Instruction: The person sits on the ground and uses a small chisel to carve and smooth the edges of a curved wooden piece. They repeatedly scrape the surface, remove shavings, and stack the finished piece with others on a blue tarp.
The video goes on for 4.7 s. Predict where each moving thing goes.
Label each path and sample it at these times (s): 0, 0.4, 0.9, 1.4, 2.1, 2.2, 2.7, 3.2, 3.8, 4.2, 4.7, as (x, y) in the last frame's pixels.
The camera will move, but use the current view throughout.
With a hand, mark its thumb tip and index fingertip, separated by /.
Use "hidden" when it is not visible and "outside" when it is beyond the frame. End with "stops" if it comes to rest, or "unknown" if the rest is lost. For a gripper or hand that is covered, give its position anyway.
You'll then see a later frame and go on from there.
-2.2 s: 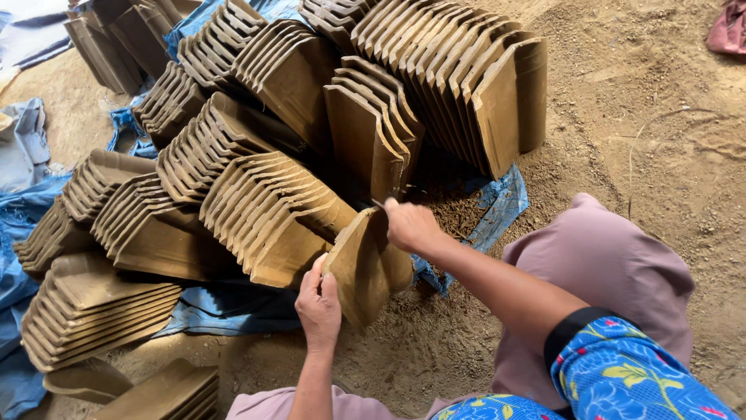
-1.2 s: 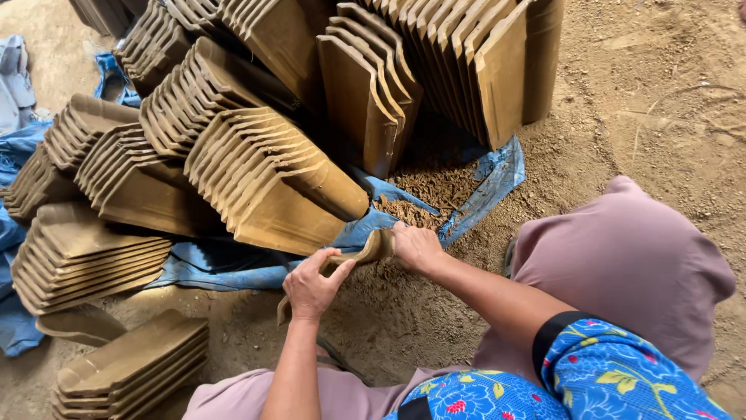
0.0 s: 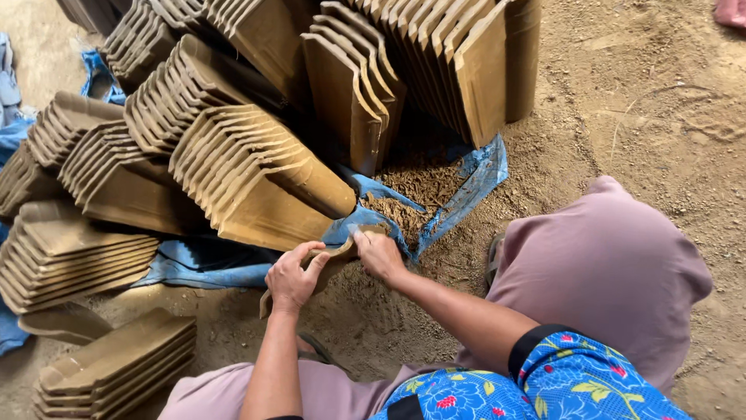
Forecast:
curved brown tile: (331, 257) (331, 254) (325, 260) (324, 266) (320, 270) (319, 269) (330, 263) (326, 258) (332, 272) (340, 282) (373, 228)
small metal carving blade: (354, 231) (338, 263) (379, 229) (366, 245) (352, 238) (335, 254) (421, 238) (336, 241) (398, 238) (413, 246) (355, 221)
left hand: (328, 254)/(320, 248) (332, 256)/(323, 248) (307, 268)/(313, 256) (281, 280)/(294, 265) (268, 288)/(283, 269) (268, 286)/(283, 268) (263, 288)/(279, 267) (266, 282)/(277, 264) (260, 276)/(220, 254) (291, 294)/(287, 289) (347, 277)/(353, 257)
right hand: (358, 233)/(359, 254) (338, 262)/(345, 284) (379, 235)/(388, 238) (378, 255)/(379, 256) (353, 246)/(358, 254) (344, 261)/(346, 266) (429, 250)/(432, 257) (347, 248)/(345, 250) (395, 236)/(411, 245) (419, 260)/(420, 254) (352, 237)/(350, 238)

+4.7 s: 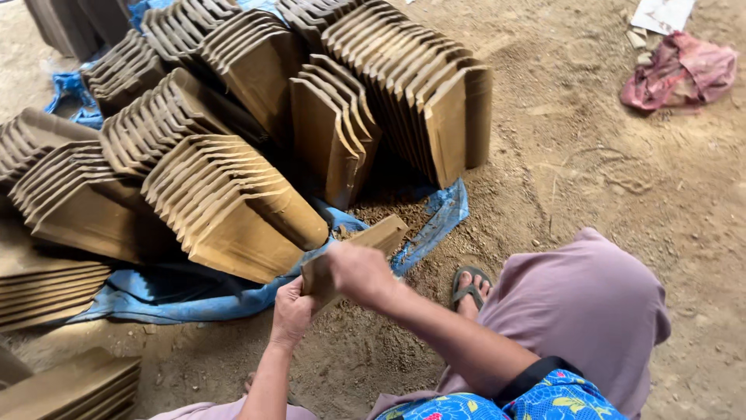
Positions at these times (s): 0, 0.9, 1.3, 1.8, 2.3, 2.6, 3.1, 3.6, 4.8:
curved brown tile: (347, 257) (343, 269) (349, 266) (358, 261) (363, 260) (346, 267) (328, 276) (325, 278) (306, 299)
small metal carving blade: (332, 247) (391, 232) (399, 229) (329, 273) (312, 272) (343, 257) (390, 233) (392, 241) (380, 272)
left hand: (320, 305)/(327, 285) (308, 307)/(312, 297) (324, 292)/(327, 278) (331, 289)/(330, 285) (319, 290)/(316, 300) (313, 286)/(315, 287) (286, 285)/(286, 286) (279, 286)/(278, 285) (246, 306)/(239, 318)
right hand: (329, 262)/(327, 264) (398, 238)/(402, 242) (406, 236)/(406, 245) (335, 278)/(341, 295) (320, 277)/(335, 297) (342, 263)/(346, 272) (387, 240)/(390, 250) (400, 246)/(397, 254) (393, 276)/(385, 285)

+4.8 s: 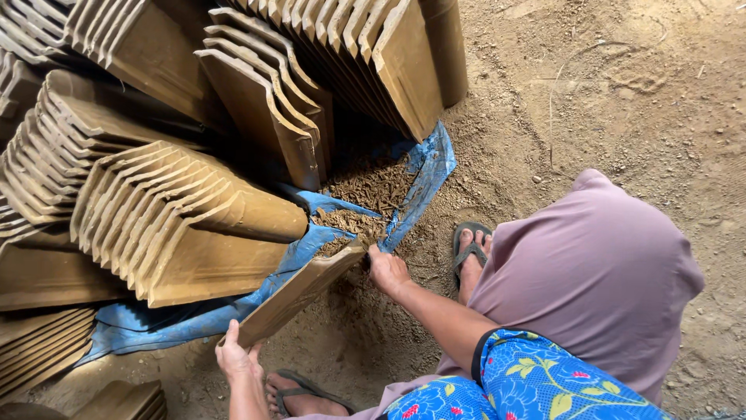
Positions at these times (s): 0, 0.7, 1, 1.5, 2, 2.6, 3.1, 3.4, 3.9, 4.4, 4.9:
curved brown tile: (297, 294) (295, 293) (304, 290) (310, 290) (315, 277) (312, 262) (309, 265) (312, 268) (310, 266) (312, 263) (311, 259)
small metal carving blade: (368, 254) (373, 250) (373, 249) (374, 249) (372, 234) (351, 165) (321, 188) (328, 209) (319, 247) (313, 211) (367, 166)
left hand: (233, 322)/(231, 332) (236, 318)/(202, 332) (244, 319)/(222, 300) (335, 291)/(327, 271) (313, 291)/(302, 286) (288, 284)/(277, 270) (301, 289)/(291, 272) (303, 291)/(293, 273) (310, 292)/(297, 272) (306, 290)/(296, 276) (306, 290)/(272, 266)
right hand: (383, 256)/(377, 267) (383, 271)/(379, 264) (375, 239)/(372, 261) (382, 254)/(376, 261) (365, 240)/(362, 236) (354, 179)/(355, 186) (326, 190)/(336, 207) (330, 207)/(351, 225) (320, 246)/(336, 263) (324, 221)/(334, 225) (385, 183)/(385, 183)

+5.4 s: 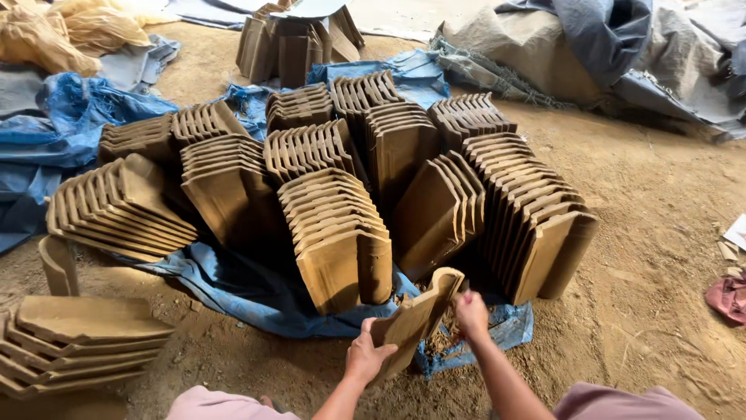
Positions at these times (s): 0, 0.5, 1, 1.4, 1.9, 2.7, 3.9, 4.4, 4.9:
curved brown tile: (413, 321) (422, 312) (418, 308) (416, 315) (416, 361) (444, 322) (431, 224) (423, 226) (423, 226)
small metal carving blade: (465, 288) (432, 299) (393, 326) (420, 282) (463, 369) (476, 349) (458, 257) (434, 233) (168, 316)
left hand: (395, 346)/(377, 323) (416, 337)/(399, 319) (402, 334)/(392, 319) (409, 342)/(397, 326) (408, 348)/(400, 338) (436, 275)/(415, 262) (443, 180)/(417, 176) (369, 196)/(375, 187) (37, 323)/(35, 321)
right hand: (458, 297)/(458, 305) (433, 307)/(443, 324) (395, 331)/(399, 350) (434, 292)/(435, 292) (467, 360)/(465, 364) (468, 357)/(467, 358) (450, 258)/(444, 253) (419, 255)/(420, 242) (158, 330)/(159, 320)

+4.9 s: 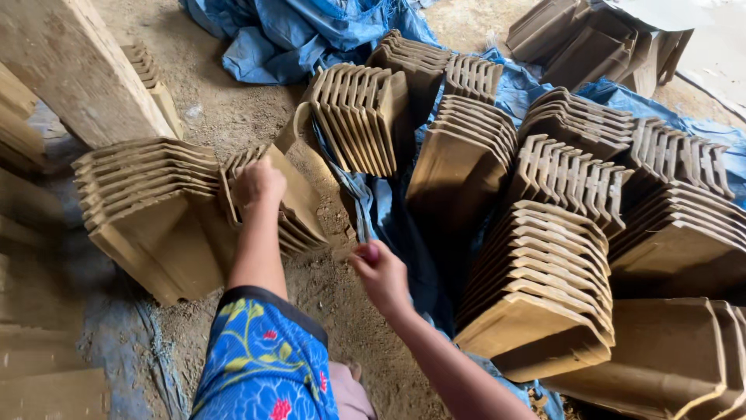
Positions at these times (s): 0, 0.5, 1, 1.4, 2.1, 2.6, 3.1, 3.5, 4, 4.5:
curved brown tile: (294, 187) (294, 183) (310, 172) (369, 227) (361, 222) (421, 335) (520, 414) outside outside outside
small metal carving blade: (365, 251) (292, 213) (335, 224) (387, 260) (390, 251) (529, 314) outside outside outside outside
left hand: (272, 174)/(269, 170) (277, 175)/(266, 167) (329, 192)/(326, 172) (379, 200)/(377, 188) (394, 215)/(381, 207) (532, 356)/(523, 333) outside outside outside outside
right hand: (351, 258)/(355, 248) (294, 215)/(298, 216) (329, 235)/(336, 233) (376, 271)/(382, 275) (379, 266)/(385, 274) (524, 328)/(530, 328) outside outside outside outside

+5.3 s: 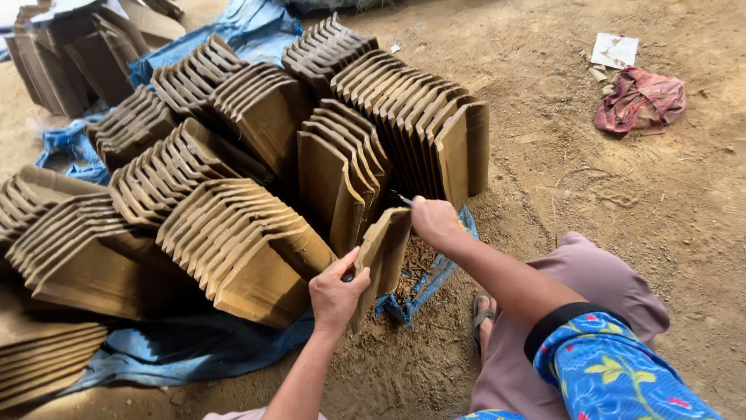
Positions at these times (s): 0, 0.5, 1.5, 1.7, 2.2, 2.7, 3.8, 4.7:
curved brown tile: (379, 259) (374, 260) (376, 263) (370, 262) (366, 256) (346, 274) (355, 283) (325, 303)
small metal carving blade: (403, 199) (364, 226) (383, 208) (371, 221) (343, 248) (388, 244) (380, 249) (365, 271)
left hand: (367, 268)/(355, 244) (352, 260)/(344, 242) (351, 265)/(346, 247) (349, 265)/(344, 248) (330, 258)/(328, 242) (318, 281)/(315, 257) (345, 275)/(340, 264) (306, 304)/(301, 291)
right hand: (420, 213)/(421, 216) (371, 234)/(377, 255) (387, 215)/(387, 235) (374, 226)/(380, 249) (345, 258)/(355, 271) (394, 249)/(392, 256) (391, 258)/(392, 263) (371, 282)/(372, 287)

